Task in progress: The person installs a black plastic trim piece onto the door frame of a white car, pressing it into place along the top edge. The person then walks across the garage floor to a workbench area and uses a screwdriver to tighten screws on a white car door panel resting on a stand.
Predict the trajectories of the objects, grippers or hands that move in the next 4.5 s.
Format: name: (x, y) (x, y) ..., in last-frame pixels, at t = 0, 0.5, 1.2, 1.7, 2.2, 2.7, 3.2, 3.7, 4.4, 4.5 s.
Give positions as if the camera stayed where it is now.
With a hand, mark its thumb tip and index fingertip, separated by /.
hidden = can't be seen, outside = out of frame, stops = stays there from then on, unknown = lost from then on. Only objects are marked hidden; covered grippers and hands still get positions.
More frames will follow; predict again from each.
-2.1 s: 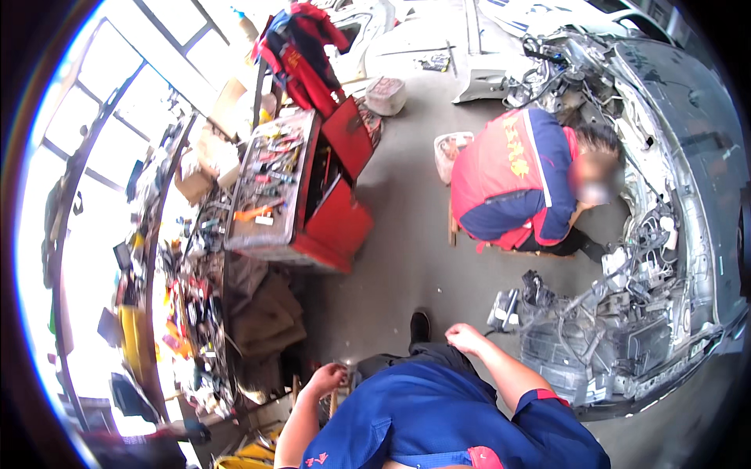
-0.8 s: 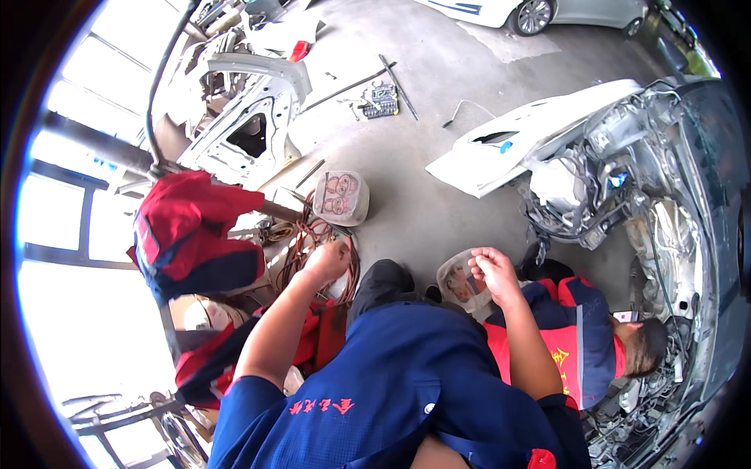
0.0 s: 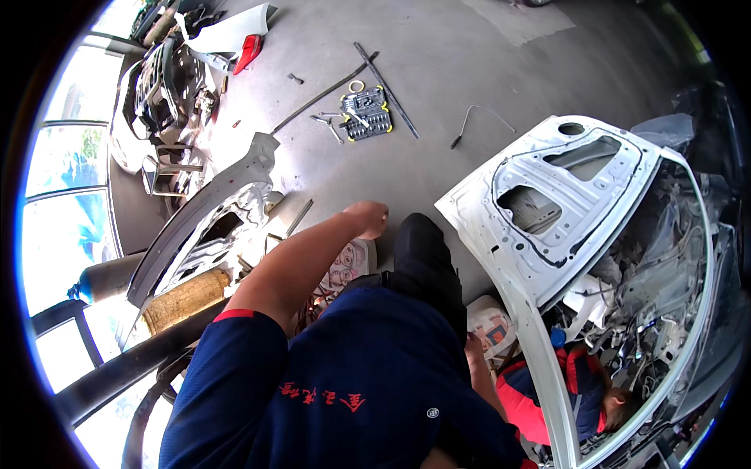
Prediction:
white car door with black pillar trim: (211, 223) (211, 223) (211, 223) (211, 223) (211, 223) (202, 232) (183, 254) (192, 251) (221, 235) (230, 233)
left hand: (382, 224)/(381, 220) (300, 142)/(301, 147) (271, 108)/(277, 111) (274, 143)/(284, 145) (221, 235)/(222, 238) (178, 301)/(174, 313) (157, 291)/(158, 297) (164, 286)/(165, 294) (133, 376)/(129, 370) (136, 375)/(133, 369)
right hand: (457, 334)/(455, 331) (485, 140)/(483, 144) (400, 40)/(404, 45) (260, 50)/(261, 53) (222, 83)/(225, 85) (182, 176)/(183, 191) (163, 266)/(146, 295) (181, 262)/(152, 290) (107, 171)/(112, 171) (134, 132)/(121, 135)

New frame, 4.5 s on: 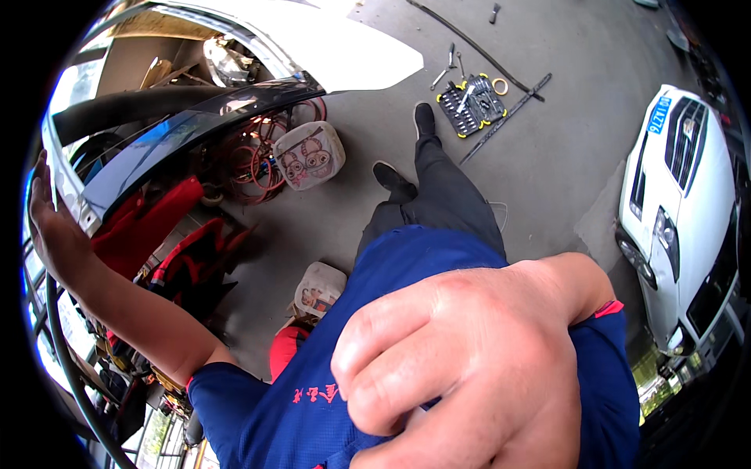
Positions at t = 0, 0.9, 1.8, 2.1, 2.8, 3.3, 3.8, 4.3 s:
white car door with black pillar trim: (276, 35) (227, 80) (241, 49) (269, 28) stops
left hand: (47, 203)/(46, 180) (75, 226)/(54, 215) (108, 173)/(79, 187) outside outside unknown
right hand: (422, 465)/outside (504, 131)/(504, 135) outside outside outside outside outside outside

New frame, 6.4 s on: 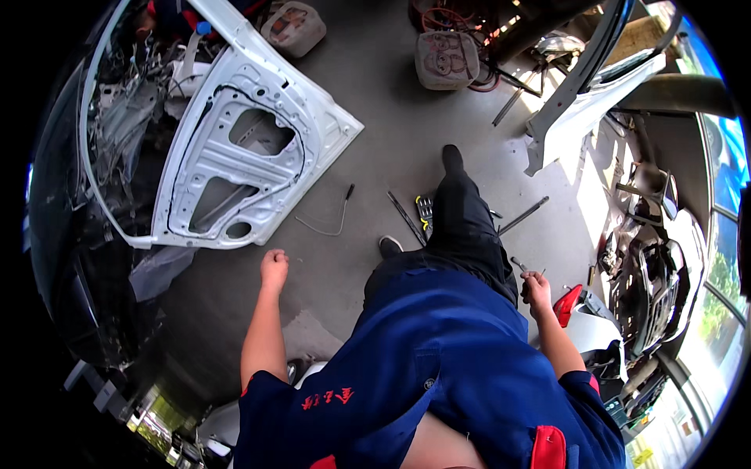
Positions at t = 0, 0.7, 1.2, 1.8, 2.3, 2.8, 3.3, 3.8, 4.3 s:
white car door with black pillar trim: (587, 94) (587, 94) (587, 94) (589, 89) (618, 139) (623, 152) (630, 141) (618, 140) (603, 119)
orange and black screwdriver: (532, 274) (487, 206) (575, 80) (620, 115) (653, 202) (651, 222) (651, 220) hidden hidden
left hand: (282, 252)/(286, 252) (409, 18)/(415, 21) unknown
right hand: (526, 270)/(521, 273) (483, 208)/(476, 211) (556, 73)/(584, 92) (610, 105)/(622, 117) (645, 197)/(641, 201) (647, 215)/(642, 219) (646, 221)/(640, 224) (630, 218)/(630, 224) (635, 185)/(634, 207)

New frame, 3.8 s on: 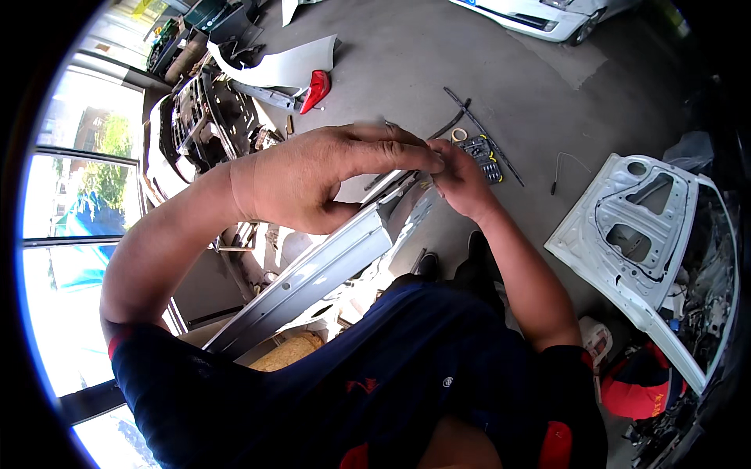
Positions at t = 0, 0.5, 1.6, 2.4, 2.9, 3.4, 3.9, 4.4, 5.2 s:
white car door with black pillar trim: (334, 264) (360, 280) (338, 269) (335, 254) (334, 255) (338, 274) (376, 295) (389, 293) (392, 286)
orange and black screwdriver: hidden hidden (439, 282) (432, 268) (426, 258) (432, 264) (508, 307) (573, 299) (532, 233)
left hand: (371, 215)/(437, 167) (393, 240)/(472, 217) (379, 245)/(467, 221) (407, 247)/(446, 206) (394, 232)/(436, 191) (395, 220)/(439, 202) (421, 243)/(462, 230) (416, 243)/(478, 218) (412, 248)/(478, 225)
right hand: (427, 160)/(421, 155) (444, 193)/(443, 170) (440, 298)/(442, 247) (433, 286)/(425, 235) (426, 274)/(414, 224) (432, 277)/(420, 227) (497, 322)/(493, 255) (584, 331)/(579, 272) (543, 264)/(541, 246)

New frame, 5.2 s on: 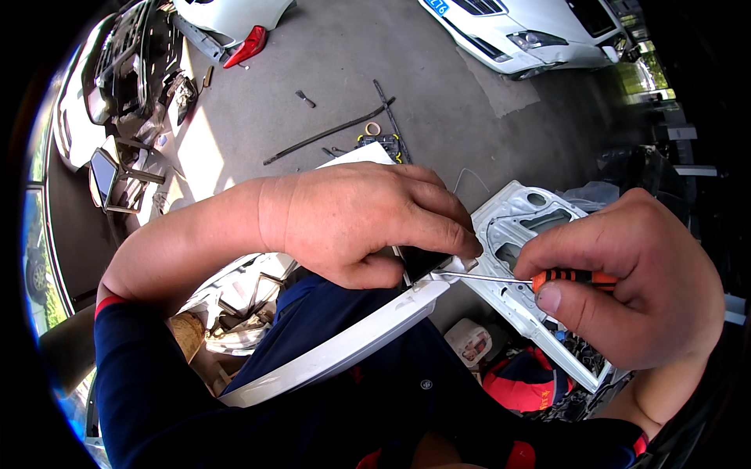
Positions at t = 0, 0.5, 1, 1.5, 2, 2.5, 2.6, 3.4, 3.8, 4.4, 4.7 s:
white car door with black pillar trim: (293, 276) (296, 277) (302, 277) (302, 274) (304, 274) (306, 285) (313, 288) (325, 306) (371, 279) (374, 187) (347, 185)
orange and black screwdriver: (546, 279) (538, 275) (528, 300) (508, 300) (478, 295) (462, 284) (471, 292) (513, 288) (369, 231) (326, 328) outside
left hand: (389, 260)/(468, 252) (390, 264)/(468, 260) (390, 266)/(463, 260) (385, 260)/(465, 256) (393, 261)/(457, 257) (384, 265)/(458, 255) (388, 271)/(460, 262) (353, 253)/(409, 241) (346, 255)/(389, 227) (353, 254)/(317, 203) (291, 340)/(278, 370)
right hand: (561, 306)/(544, 288) (554, 289)/(532, 286) (537, 310)/(536, 306) (507, 317)/(515, 314) (499, 320)/(510, 320) (505, 311)/(503, 307) (505, 323)/(506, 323) (508, 360)/(485, 298) (434, 208)/(436, 149) (340, 188)/(326, 168) (383, 251)/(368, 237)

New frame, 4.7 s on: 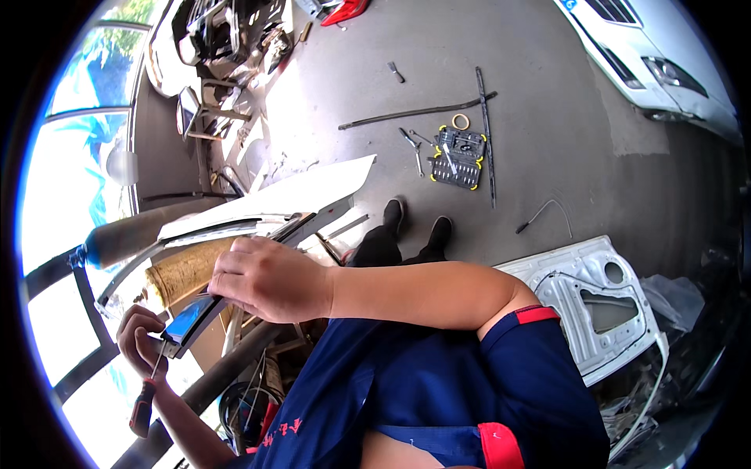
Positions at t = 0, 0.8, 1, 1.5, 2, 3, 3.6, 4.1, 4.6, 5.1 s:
white car door with black pillar trim: (252, 223) (198, 284) (188, 271) (241, 200) (295, 259) (334, 299) (268, 233) (180, 290) (193, 286) (157, 303)
orange and black screwdriver: (146, 399) (156, 359) (153, 349) (206, 449) hidden hidden (210, 463) (221, 439) (277, 381) (175, 389)
metal scraper with dark handle: (397, 73) (397, 73) (397, 73) (397, 73) (397, 73) (405, 77) (256, 145) (208, 279) (225, 262) (224, 240)
left hand: (135, 323)/(156, 328) (134, 321)/(157, 315) (135, 314)/(158, 306) (175, 398)/(192, 379) (338, 323)/(351, 308) (357, 324)/(368, 321) (224, 440)/(203, 410) (203, 404)/(185, 363) (217, 372)/(180, 346) (176, 372)/(177, 337)
right hand: (231, 299)/(217, 285) (276, 237)/(265, 230) (279, 227)/(266, 218) (333, 225)/(315, 225) (411, 103)/(414, 105) (411, 87)/(411, 78) (275, 145)/(274, 150) (257, 295)/(248, 289) (274, 276)/(268, 270) (266, 266)/(255, 259)

